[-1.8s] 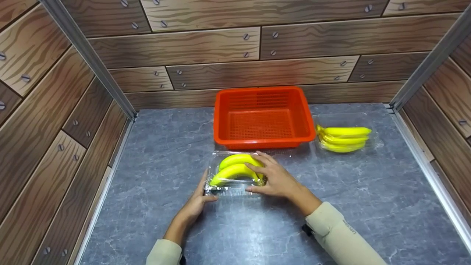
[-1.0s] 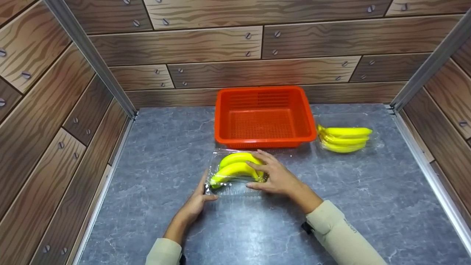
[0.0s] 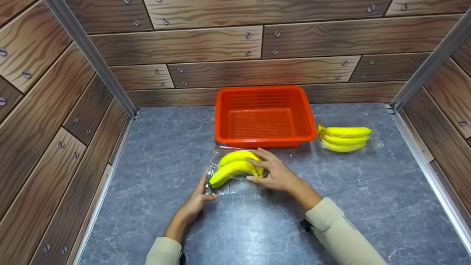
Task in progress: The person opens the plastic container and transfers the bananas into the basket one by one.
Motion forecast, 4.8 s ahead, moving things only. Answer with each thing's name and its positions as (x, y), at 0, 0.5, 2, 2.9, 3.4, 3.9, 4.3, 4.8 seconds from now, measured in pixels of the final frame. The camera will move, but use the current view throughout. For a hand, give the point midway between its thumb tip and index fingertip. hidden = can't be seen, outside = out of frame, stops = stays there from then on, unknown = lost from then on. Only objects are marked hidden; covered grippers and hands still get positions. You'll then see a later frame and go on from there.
right hand: (254, 171) (256, 166) (266, 153) (273, 135) (276, 143) (260, 166) (250, 169) (251, 170)

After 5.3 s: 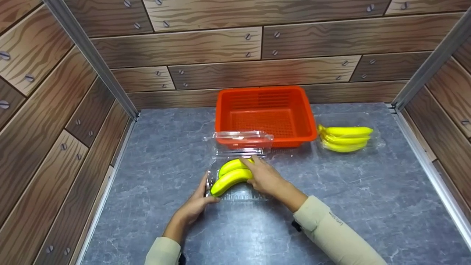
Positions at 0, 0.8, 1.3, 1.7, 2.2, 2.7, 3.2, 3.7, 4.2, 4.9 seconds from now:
yellow banana bunch: (240, 172) (240, 171) (241, 167) (246, 164) (260, 161) (275, 155) (288, 138) (283, 114) (270, 106) (273, 116)
left hand: (221, 187) (222, 186) (220, 186) (218, 182) (216, 181) (213, 182) stops
right hand: (249, 172) (250, 171) (255, 166) (260, 164) (275, 161) (290, 155) (304, 141) (300, 119) (288, 111) (290, 122)

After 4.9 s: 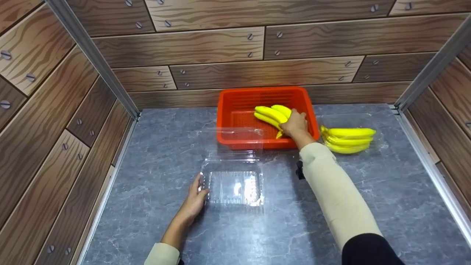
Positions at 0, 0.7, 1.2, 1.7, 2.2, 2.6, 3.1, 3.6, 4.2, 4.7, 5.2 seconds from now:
clear plastic clamshell container: (233, 170) (233, 170) (233, 170) (233, 170) (233, 170) (229, 170) (215, 170) (207, 172) (197, 171) (194, 166) (192, 165)
left hand: (213, 183) (215, 183) (215, 181) (214, 181) (215, 182) (211, 180) (197, 181) (188, 180) (180, 179) (177, 176) (176, 176)
right hand: (291, 123) (294, 120) (288, 125) (267, 170) (266, 180) (261, 178) (248, 176) (237, 167) (227, 162) (223, 159) (222, 156)

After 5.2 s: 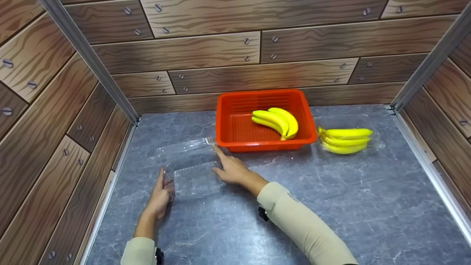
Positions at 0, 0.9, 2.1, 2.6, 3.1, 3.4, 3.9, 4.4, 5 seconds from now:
clear plastic clamshell container: (192, 169) (187, 156) (189, 156) (189, 151) (189, 148) (188, 147) (188, 146) stops
left hand: (176, 180) (173, 178) (168, 168) (167, 162) (170, 163) (170, 163) (170, 164) (169, 164) (165, 162)
right hand: (221, 159) (217, 156) (219, 170) (217, 166) (215, 163) (216, 162) stops

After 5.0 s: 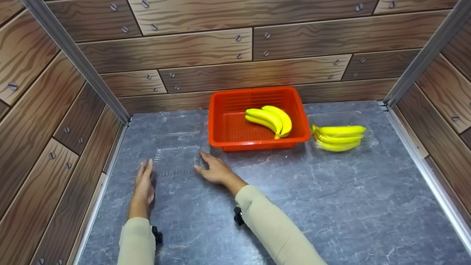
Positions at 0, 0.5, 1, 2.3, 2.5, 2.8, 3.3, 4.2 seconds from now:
left hand: (157, 164) (159, 163) (165, 167) (244, 182) (245, 182) (248, 184) (251, 183) (302, 162)
right hand: (206, 160) (207, 160) (214, 167) (339, 157) (357, 144) (372, 127) (365, 124) (364, 130)

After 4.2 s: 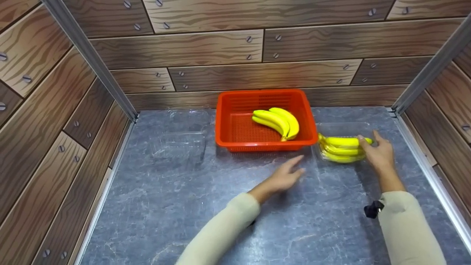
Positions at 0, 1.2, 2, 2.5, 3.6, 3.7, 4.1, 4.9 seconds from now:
clear plastic clamshell container: (347, 143) (346, 151) (344, 160) (337, 166) (309, 173) stops
yellow banana bunch: (344, 148) (343, 157) (342, 167) (336, 173) (308, 180) stops
left hand: (308, 165) (331, 164) (330, 178) (323, 186) (308, 179) (308, 179) (305, 178) (304, 178)
right hand: (372, 136) (372, 144) (371, 154) (364, 160) (331, 166) (330, 167) (329, 166) (335, 179)

